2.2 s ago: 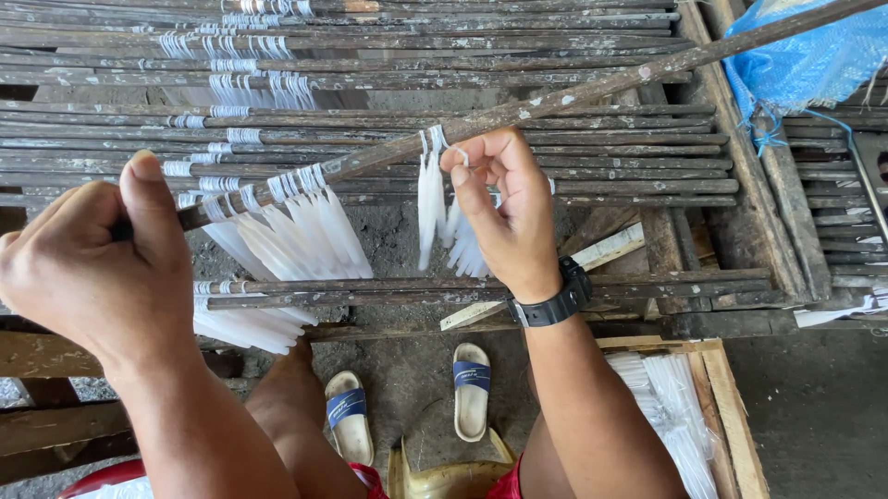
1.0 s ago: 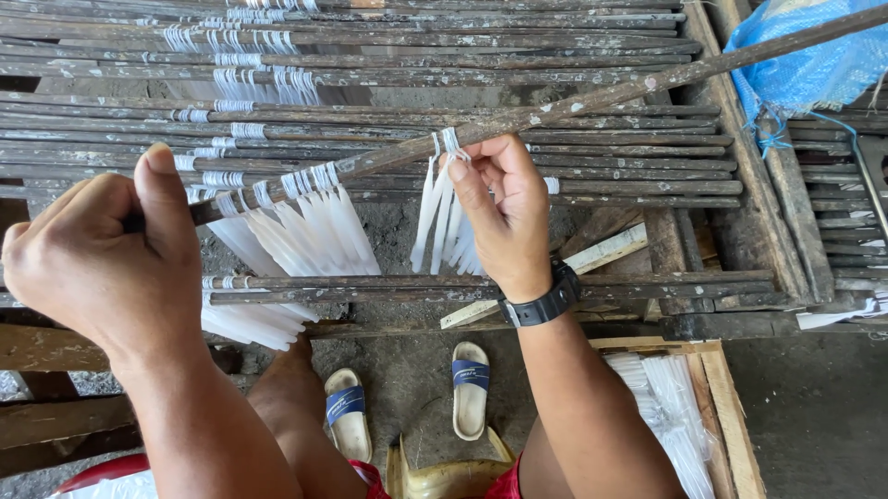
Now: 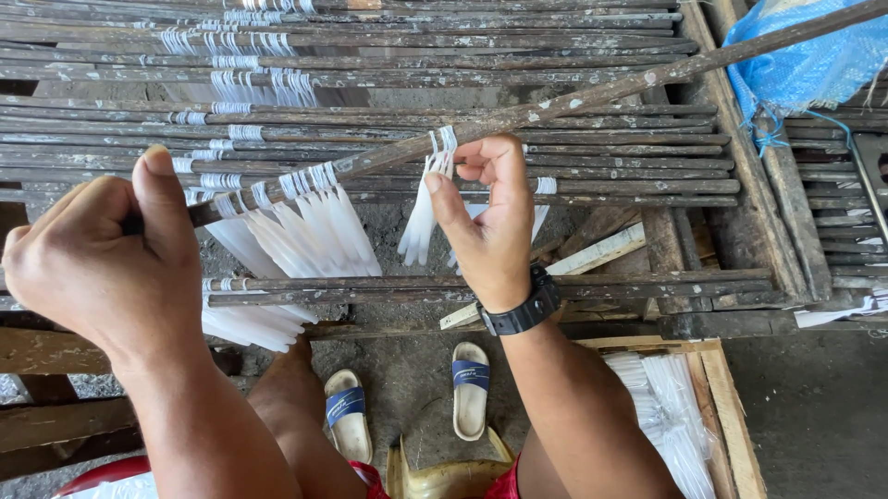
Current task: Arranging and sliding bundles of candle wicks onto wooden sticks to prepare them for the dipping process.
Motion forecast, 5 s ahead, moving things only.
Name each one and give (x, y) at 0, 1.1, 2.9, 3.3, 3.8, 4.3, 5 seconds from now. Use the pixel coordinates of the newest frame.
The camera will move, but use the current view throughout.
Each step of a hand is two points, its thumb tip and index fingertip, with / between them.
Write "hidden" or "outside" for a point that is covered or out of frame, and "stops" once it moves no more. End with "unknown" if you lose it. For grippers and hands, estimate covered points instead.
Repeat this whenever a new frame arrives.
wooden stick with hanging white candles: (344, 168) (374, 162) (406, 230) stops
wooden stick with hanging white candles: (319, 283) (319, 283) (319, 283) (319, 283) (381, 261) (363, 288) (365, 283)
small bundle of white candles: (426, 205) (496, 199) (823, 406) (638, 367) (669, 370) (677, 361) (709, 356)
left hand: (155, 144)/(140, 259) (190, 143)/(176, 252) unknown
right hand: (437, 176)/(460, 159) (531, 142)/(543, 144) outside (780, 289)/(780, 286) (837, 313)/(840, 327) (865, 312)/(857, 304) (866, 321)/(879, 316)

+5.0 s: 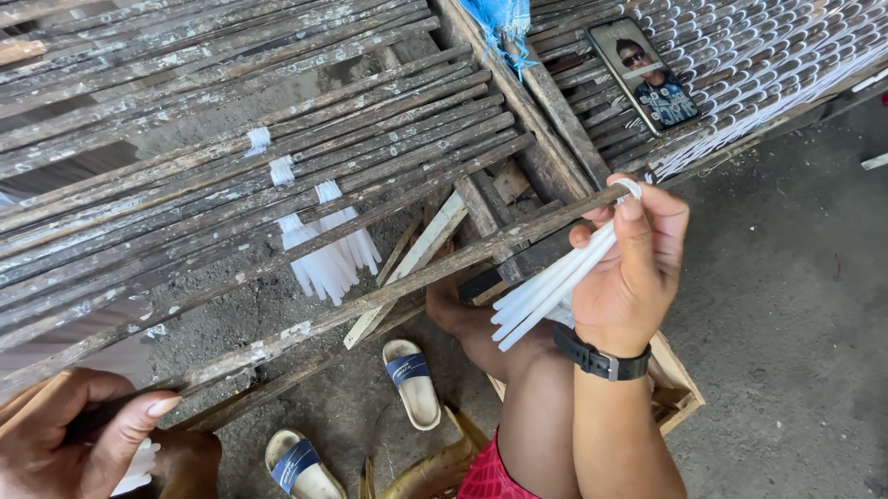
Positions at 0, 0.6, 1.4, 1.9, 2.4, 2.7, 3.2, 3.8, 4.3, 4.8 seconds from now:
wooden stick with hanging white candles: (69, 358) (69, 358) (69, 358) (69, 358) (69, 358) (69, 358) (69, 358) outside outside hidden
wooden stick with hanging white candles: (153, 391) (147, 391) (10, 343) (48, 311) (131, 332) (131, 372) (77, 381) (84, 404) stops
small bundle of white candles: (562, 274) (542, 280) (484, 218) (409, 207) (397, 243) (371, 282) (351, 304) (326, 332) stops
left hand: (174, 396)/(140, 410) (169, 414)/(133, 421) (70, 338)/outside (100, 299)/(26, 323) (191, 337)/(125, 335) (188, 364)/(143, 377) (200, 342)/(156, 347) outside outside outside
right hand: (631, 210)/(639, 200) (626, 202)/(614, 184) (425, 275)/(411, 271) (366, 225)/(365, 219) (510, 172)/(531, 149) (488, 190)/(487, 177) (437, 234)/(420, 225) (426, 239)/(425, 233) (321, 267)/(323, 268) outside

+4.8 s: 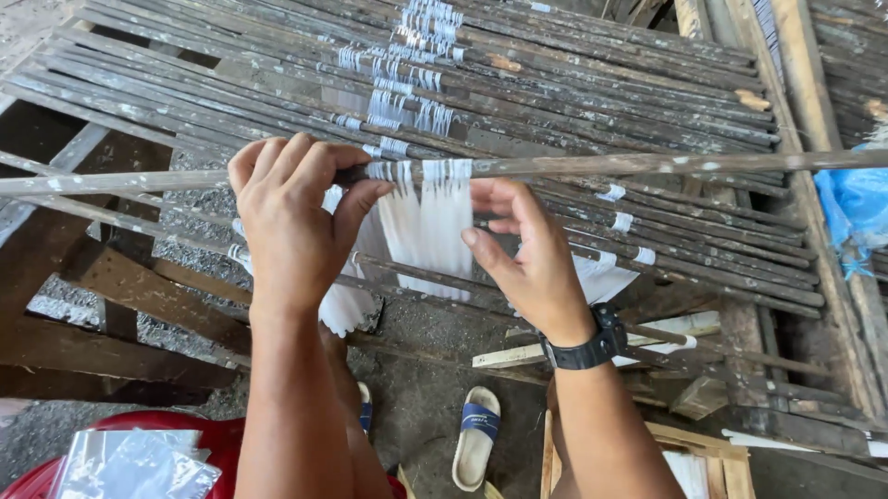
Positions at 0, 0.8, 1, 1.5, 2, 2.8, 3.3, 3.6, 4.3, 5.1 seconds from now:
wooden stick with hanging white candles: (479, 168) (560, 189) (581, 196) (566, 191) (565, 192) (565, 196) (564, 194) (565, 194) (560, 193) (569, 196)
small bundle of white candles: (455, 222) (521, 237) (553, 246) (575, 242) (561, 239) stops
left hand: (395, 186)/(359, 165) (471, 202)/(431, 169) (481, 207)/(440, 175) (475, 206)/(434, 174) (475, 206)/(431, 175) (480, 209)/(434, 179) (475, 207)/(431, 178) (477, 206)/(431, 176) (474, 207)/(427, 175) (482, 206)/(438, 176)
right hand: (468, 231)/(473, 190) (520, 227)/(516, 214) (552, 226)/(548, 212) (583, 238)/(572, 216) (568, 240)/(568, 221) (575, 229)/(570, 223) (555, 237)/(551, 231) (535, 246)/(536, 214) (532, 241)/(529, 223) (519, 250)/(526, 220)

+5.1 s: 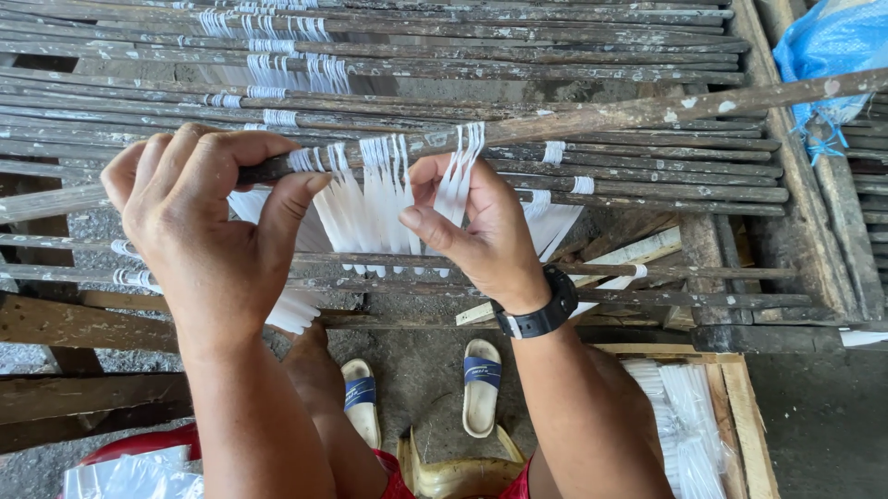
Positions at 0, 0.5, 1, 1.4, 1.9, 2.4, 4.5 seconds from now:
wooden stick with hanging white candles: (441, 140) (434, 135) (442, 138) (460, 140) (468, 132) (467, 129) (322, 215)
small bundle of white candles: (455, 187) (460, 189) (463, 197) (473, 204) (502, 210) (509, 201) outside
left hand: (326, 177)/(281, 149) (325, 174)/(272, 147) (334, 177)/(287, 148) (359, 177)/(305, 151) (381, 165)/(325, 151) (383, 164)/(329, 155) (317, 330)/(310, 328)
right hand: (409, 214)/(415, 177) (431, 187)/(438, 174) (480, 167)/(514, 152) (483, 162)/(513, 160) (523, 144)/(539, 151) (531, 135)/(531, 150) outside

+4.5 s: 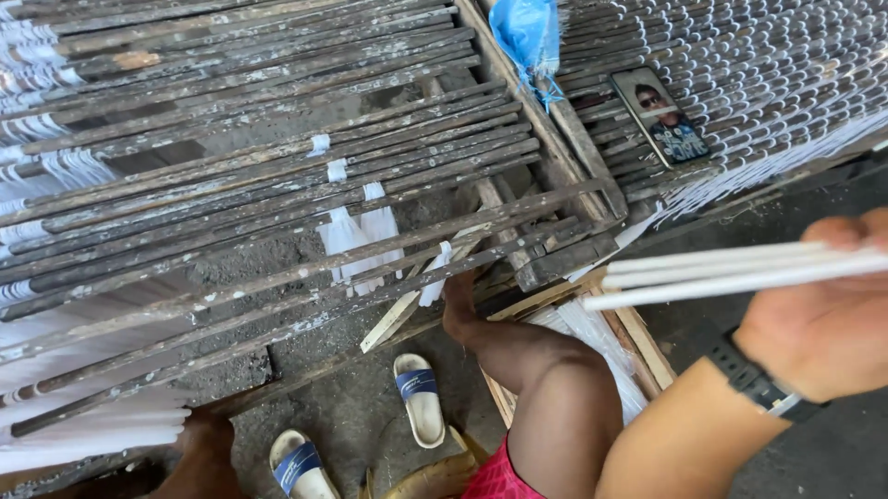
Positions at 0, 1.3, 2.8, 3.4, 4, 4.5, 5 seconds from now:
wooden stick with hanging white candles: (160, 347) (160, 347) (160, 347) (160, 347) (160, 347) (95, 363) (104, 354)
dark wooden stick with hanging white candles: (166, 373) (181, 368) (193, 391) (127, 376) (47, 421) (84, 400) (84, 400)
small bundle of white candles: (436, 274) (436, 274) (436, 274) (436, 274) (436, 274) (412, 271) (404, 280)
small bundle of white candles: (728, 273) (533, 341) (532, 330) (393, 366) (341, 341) (362, 332) (362, 332)
left hand: (219, 427)/(212, 428) (250, 355)/(220, 354) (250, 387)/(205, 386) (261, 341)/(220, 356) (269, 351)/(256, 341) (220, 334)/(185, 329) (226, 311)/(206, 327)
right hand: outside (594, 298)/(589, 298) (603, 276)/(584, 260) (397, 296)/(390, 304) (363, 338)/(373, 313) (460, 242)/(450, 221) (397, 254)/(388, 246)

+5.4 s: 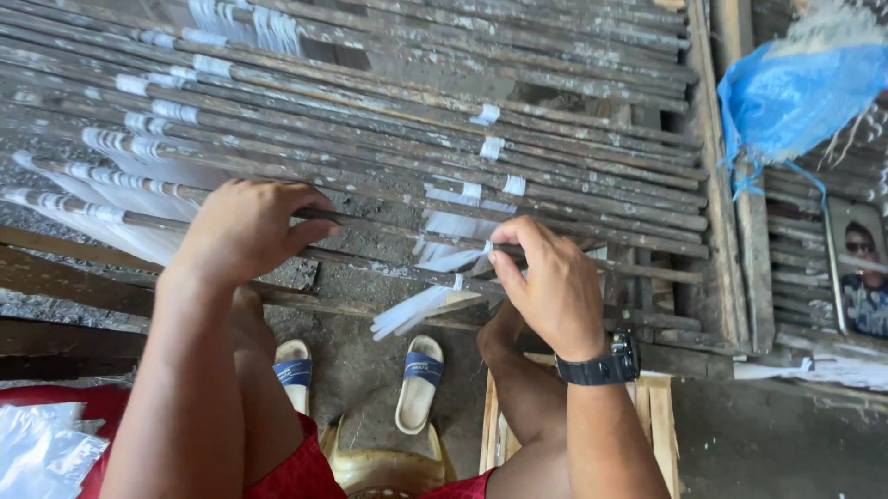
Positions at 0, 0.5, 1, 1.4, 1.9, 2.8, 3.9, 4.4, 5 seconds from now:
wooden stick with hanging white candles: (187, 152) (187, 152) (187, 152) (187, 152) (187, 152) (187, 152) (187, 152) (187, 152) (201, 164)
wooden stick with hanging white candles: (205, 197) (227, 195) (214, 195) (222, 193) (214, 213) (212, 200) stops
small bundle of white candles: (455, 258) (467, 279) (454, 272) (456, 282) (470, 283) (456, 275) stops
left hand: (329, 224)/(326, 215) (354, 234)/(344, 221) (355, 244)/(334, 223) (340, 244)/(323, 225) (321, 270)/(309, 247) (243, 288)/(244, 282) (1, 286)/(48, 286) (46, 145)/(30, 112) (52, 130)/outside
right hand: (494, 257)/(495, 240) (492, 255)/(478, 245) (486, 251)/(477, 243) (478, 251)/(474, 243) (528, 247)/(521, 243) (495, 227)/(497, 229) (213, 467)/(216, 454) (265, 430)/(264, 410) (231, 187)/(240, 170)

